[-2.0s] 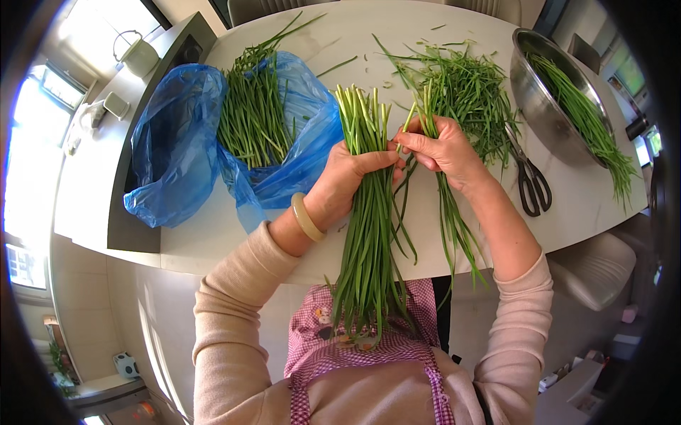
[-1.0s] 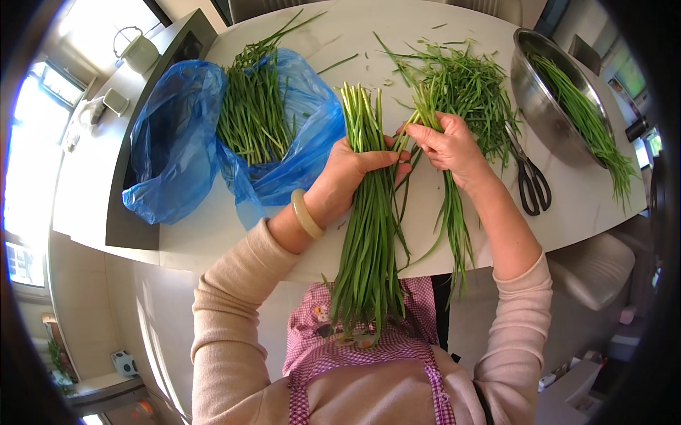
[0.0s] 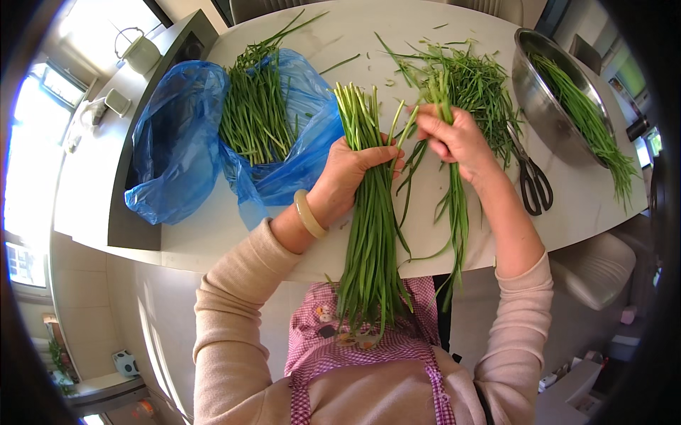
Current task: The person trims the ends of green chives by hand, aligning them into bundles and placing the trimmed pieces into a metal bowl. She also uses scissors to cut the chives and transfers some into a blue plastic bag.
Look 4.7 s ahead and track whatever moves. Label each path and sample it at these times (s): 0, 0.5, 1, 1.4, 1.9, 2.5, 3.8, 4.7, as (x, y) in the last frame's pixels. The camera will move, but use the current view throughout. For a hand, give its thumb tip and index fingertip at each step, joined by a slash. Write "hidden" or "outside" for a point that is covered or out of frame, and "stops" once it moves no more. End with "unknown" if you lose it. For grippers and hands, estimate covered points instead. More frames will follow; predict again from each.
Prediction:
slender bunch of green chives: (456, 181) (448, 183) (452, 184) (457, 182) (472, 178) (447, 189) (454, 192) (449, 189)
right hand: (420, 117)/(412, 117) (412, 122)/(408, 129) (410, 129)/(408, 129) (417, 126)/(409, 115) (425, 117)/(421, 99) (404, 133)/(395, 136) (402, 144)/(406, 146) (408, 133)/(408, 135)

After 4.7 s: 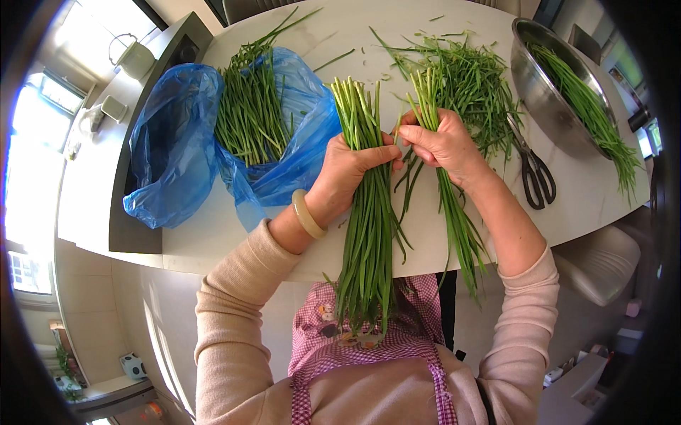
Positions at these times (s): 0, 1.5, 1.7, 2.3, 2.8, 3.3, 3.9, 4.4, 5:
slender bunch of green chives: (447, 183) (448, 183) (451, 172) (453, 171) (446, 173) (451, 175) (463, 167) (454, 185) (467, 169)
left hand: (395, 148)/(391, 142) (396, 150)/(390, 143) (395, 150)/(389, 143) (392, 144)/(391, 140) (399, 148)/(398, 143) (393, 147)/(394, 138) (380, 132)/(374, 129) (400, 148)/(400, 140) (394, 144)/(396, 141)
right hand: (403, 127)/(403, 128) (404, 122)/(404, 130) (421, 106)/(418, 111) (435, 94)/(430, 100) (426, 90)/(417, 94) (418, 108)/(408, 118) (441, 89)/(442, 105) (401, 132)/(408, 140) (428, 100)/(422, 90)

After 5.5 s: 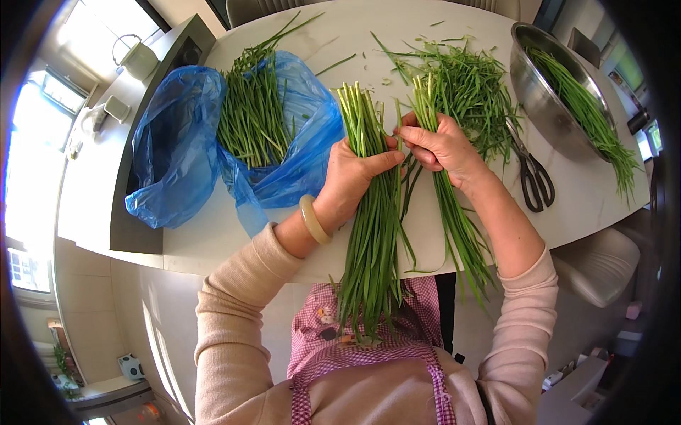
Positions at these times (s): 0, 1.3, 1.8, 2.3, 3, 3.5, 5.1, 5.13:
thick bunch of green chives: (378, 207) (377, 209) (371, 203) (376, 196) (398, 224) (409, 195) (384, 219) (385, 220)
slender bunch of green chives: (444, 185) (443, 185) (454, 180) (456, 173) (260, 142) (302, 109) (452, 202) (451, 202)
empty blue plastic bag: (176, 145) (176, 145) (176, 145) (176, 145) (176, 145) (198, 107) (346, 121) (344, 120)
left hand: (401, 154)/(394, 145) (403, 160)/(400, 155) (382, 140)/(383, 135) (386, 134)/(382, 128) (390, 135)/(392, 127) (402, 118)/(407, 115) (361, 131)/(368, 126) (361, 131)/(368, 126)
right hand: (404, 129)/(406, 131) (406, 129)/(403, 131) (425, 110)/(414, 110) (425, 104)/(418, 108) (206, 174)/(201, 169) (231, 90)/(232, 76) (385, 141)/(388, 141) (383, 140)/(387, 141)

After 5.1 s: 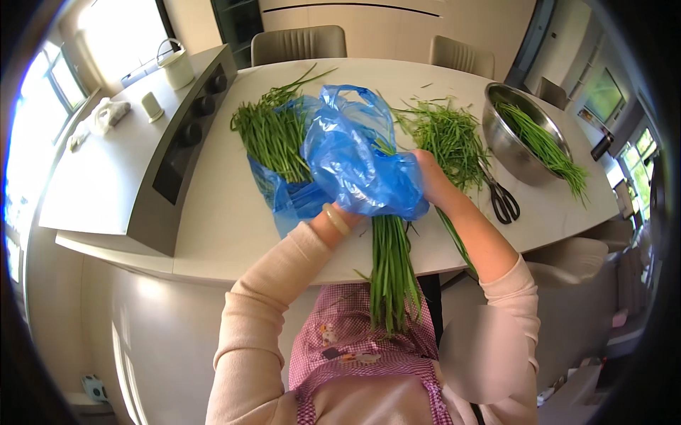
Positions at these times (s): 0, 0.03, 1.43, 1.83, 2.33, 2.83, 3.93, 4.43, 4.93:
thick bunch of green chives: (388, 234) (390, 234) (402, 213) (407, 220) (401, 218) (389, 205) (374, 212) stops
slender bunch of green chives: (442, 215) (441, 214) (321, 122) (242, 126) (222, 156) (353, 8) (428, 176) (423, 185) (425, 195)
empty blue plastic bag: (360, 157) (359, 156) (252, 85) (182, 131) (196, 196) (210, 189) stops
left hand: (373, 165)/(379, 161) (373, 165)/(378, 161) (401, 163)/(400, 157) (390, 154)/(401, 149) (397, 154)/(400, 149) (393, 160)/(391, 159) (384, 159)/(385, 158) (383, 158)/(385, 157) (390, 165)/(389, 165)
right hand: (393, 171)/(393, 173) (392, 170)/(393, 172) (244, 79)/(252, 71) (186, 131)/(185, 109) (167, 164)/(166, 151) (301, 19)/(316, 18) (421, 126)/(419, 127) (415, 129)/(405, 138) (391, 154)/(392, 156)

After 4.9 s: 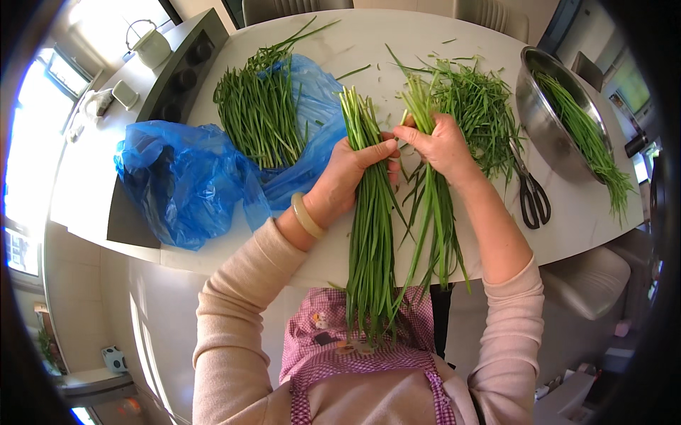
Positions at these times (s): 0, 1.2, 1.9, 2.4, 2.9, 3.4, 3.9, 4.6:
slender bunch of green chives: (437, 186) (436, 189) (441, 186) (446, 191) (451, 187) (444, 190) (463, 180) (468, 183)
right hand: (396, 130)/(398, 132) (398, 123)/(390, 128) (407, 117)/(412, 130) (397, 139)/(404, 143) (413, 118)/(408, 114) (403, 126)/(402, 133) (433, 107)/(425, 93) (423, 106)/(423, 108)

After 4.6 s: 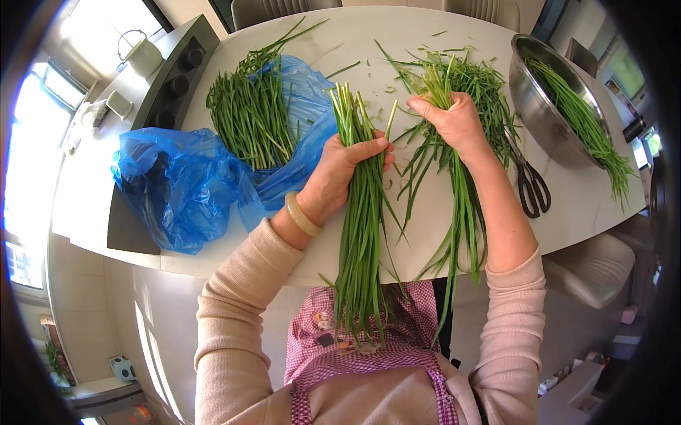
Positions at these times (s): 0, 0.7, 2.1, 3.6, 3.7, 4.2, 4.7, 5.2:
slender bunch of green chives: (463, 174) (440, 185) (464, 171) (455, 173) (447, 175) (437, 184) stops
left hand: (384, 141)/(382, 136) (394, 151)/(391, 139) (384, 139)/(384, 138) (390, 145)/(383, 143) stops
right hand: (412, 99)/(413, 101) (389, 121)/(393, 125) (434, 90)/(431, 91) (427, 93)/(430, 85) (411, 104)/(412, 96) (391, 121)/(396, 125) stops

